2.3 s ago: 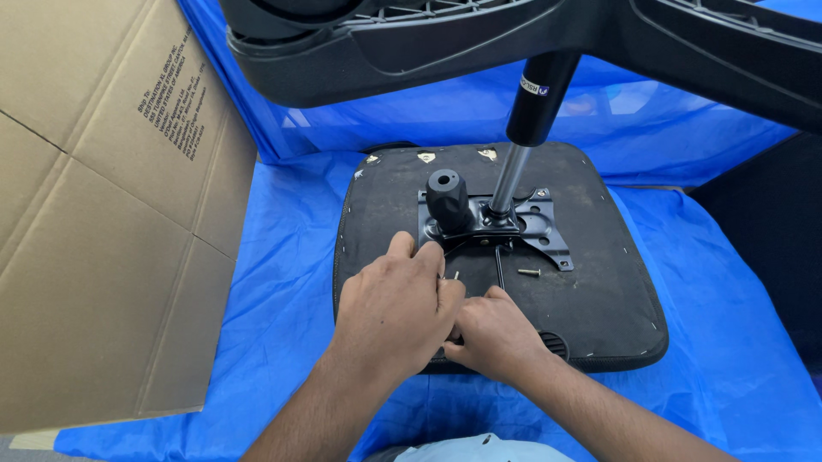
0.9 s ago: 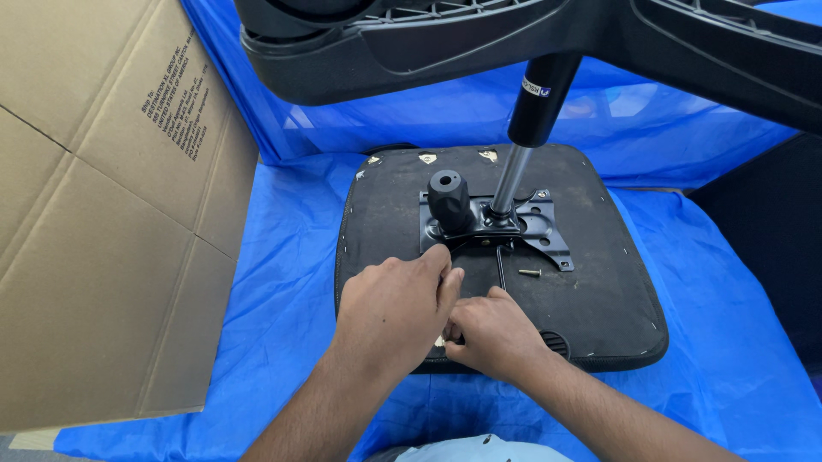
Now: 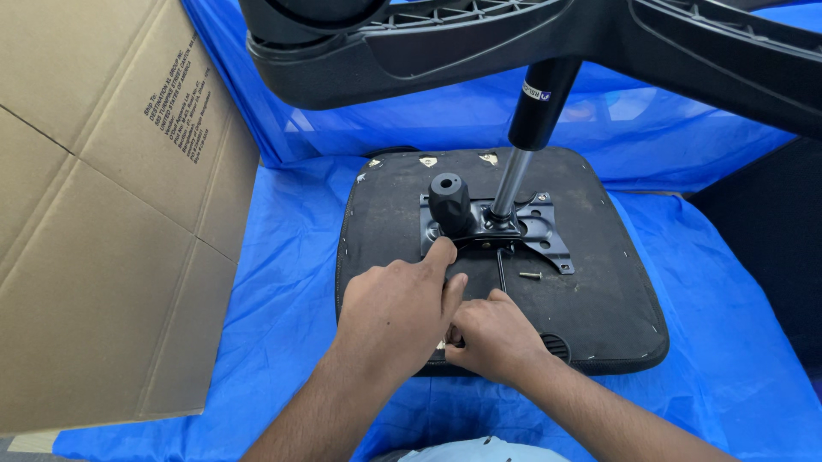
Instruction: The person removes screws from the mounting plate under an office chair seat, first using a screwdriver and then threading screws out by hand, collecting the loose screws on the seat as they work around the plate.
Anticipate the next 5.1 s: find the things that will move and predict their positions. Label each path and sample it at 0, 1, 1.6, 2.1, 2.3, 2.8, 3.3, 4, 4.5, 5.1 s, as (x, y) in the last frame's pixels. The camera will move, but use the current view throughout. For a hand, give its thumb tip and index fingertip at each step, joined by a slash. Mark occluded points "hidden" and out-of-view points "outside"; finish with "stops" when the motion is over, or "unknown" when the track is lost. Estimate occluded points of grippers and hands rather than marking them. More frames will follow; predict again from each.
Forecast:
left hand: (452, 286)/(437, 278) (458, 276)/(435, 299) (458, 280)/(435, 289) (459, 272)/(436, 283) (455, 269)/(434, 285) (460, 283)/(438, 297) (466, 278)/(437, 304) (457, 272)/(436, 290) (457, 279)/(436, 289) (460, 284)/(443, 288)

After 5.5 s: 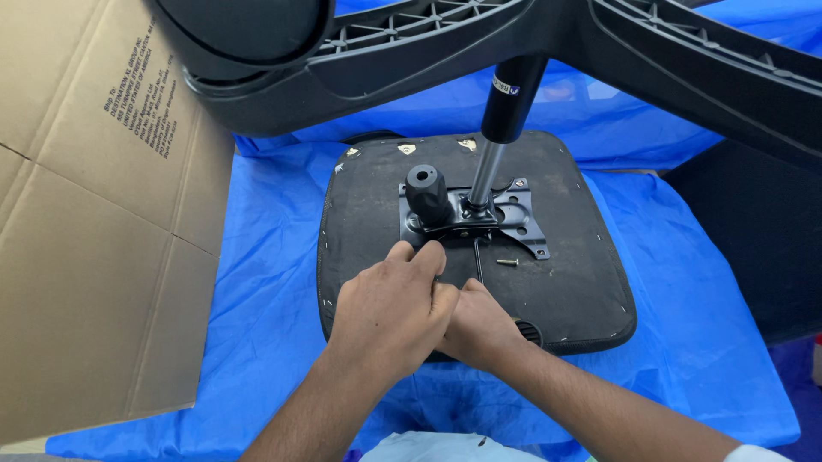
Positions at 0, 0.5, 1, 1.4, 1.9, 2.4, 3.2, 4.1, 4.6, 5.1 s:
left hand: (438, 286)/(427, 280) (420, 277)/(405, 288) (417, 284)/(399, 291) (413, 290)/(393, 303) (407, 292)/(395, 286) (414, 293)/(396, 284) (415, 296)/(395, 296) (430, 284)/(412, 285) (416, 282)/(403, 283) (421, 282)/(397, 293)
right hand: (425, 334)/(433, 325) (437, 349)/(437, 344) (424, 346)/(432, 335) (427, 349)/(436, 343) (422, 348)/(427, 338) (414, 349)/(424, 329) (414, 346)/(426, 331) (415, 343)/(423, 329) (421, 348)/(426, 337) (418, 349)/(423, 341)

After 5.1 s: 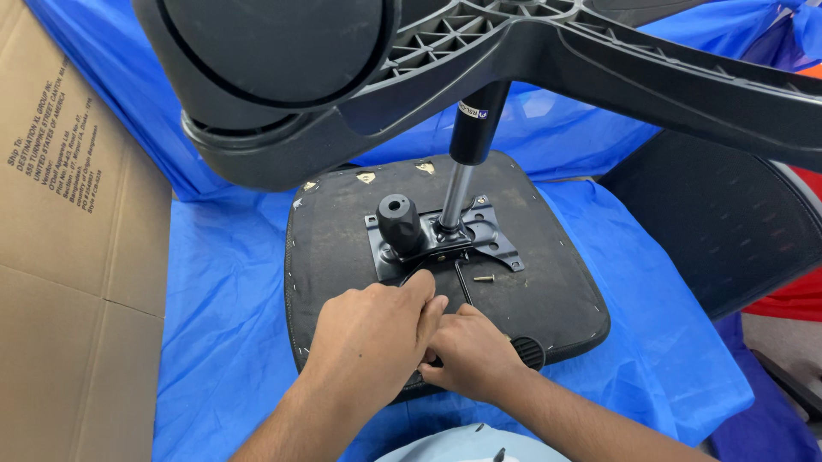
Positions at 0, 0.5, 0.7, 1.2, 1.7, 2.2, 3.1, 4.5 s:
right hand: (427, 371)/(430, 362) (423, 366)/(425, 350) (429, 370)/(435, 364) (430, 370)/(432, 364) (430, 370)/(436, 364) (433, 368)/(437, 364) (432, 370)/(436, 364) (435, 355)/(451, 356)

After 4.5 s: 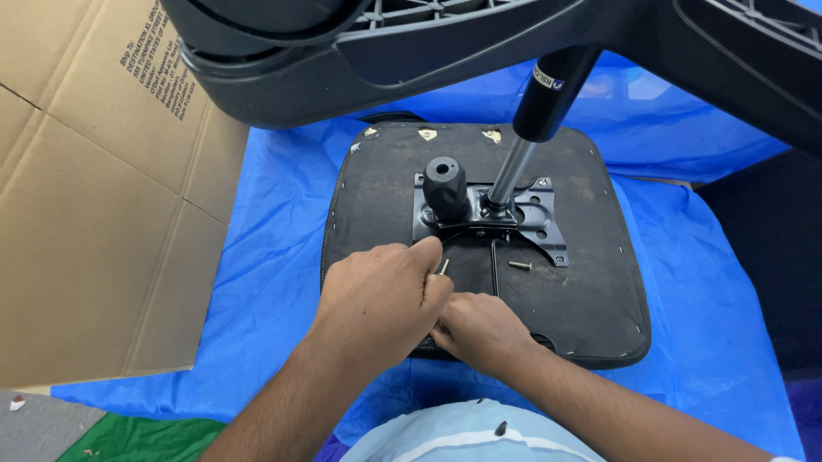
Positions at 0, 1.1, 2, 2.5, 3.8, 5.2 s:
screwdriver with red and black patterned handle: hidden hidden (346, 209) (380, 238) (394, 233) (392, 235)
left hand: (433, 281)/(416, 287) (447, 266)/(425, 269) (322, 207)/(325, 202) (364, 266)/(359, 245) (383, 270)/(378, 241) (384, 271)/(378, 242)
right hand: (436, 329)/(452, 335) (432, 338)/(447, 334) (428, 338)/(435, 330) (429, 334)/(437, 331) (431, 336)/(432, 334) (445, 290)/(441, 271)

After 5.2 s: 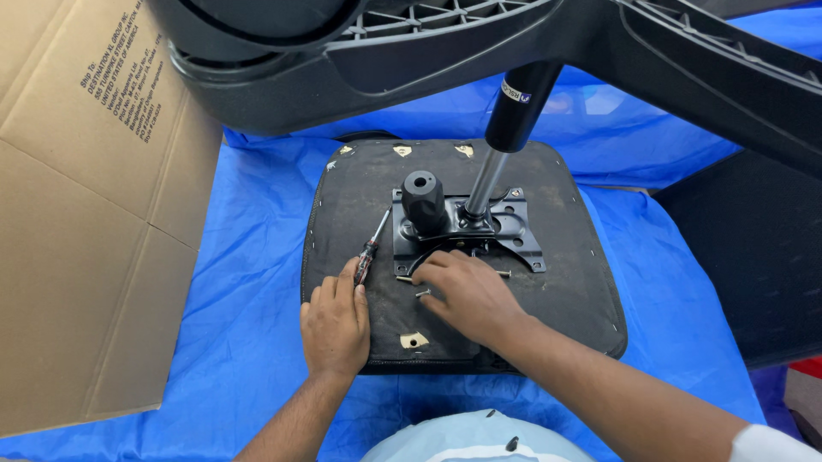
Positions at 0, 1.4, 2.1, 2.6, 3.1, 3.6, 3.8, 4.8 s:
right hand: (423, 302)/(419, 283) (515, 347)/(512, 338) (516, 340)/(504, 319) (503, 340)/(511, 331) (512, 362)/(504, 341) (517, 337)/(507, 333) (511, 346)/(498, 330) (528, 337)/(520, 335)

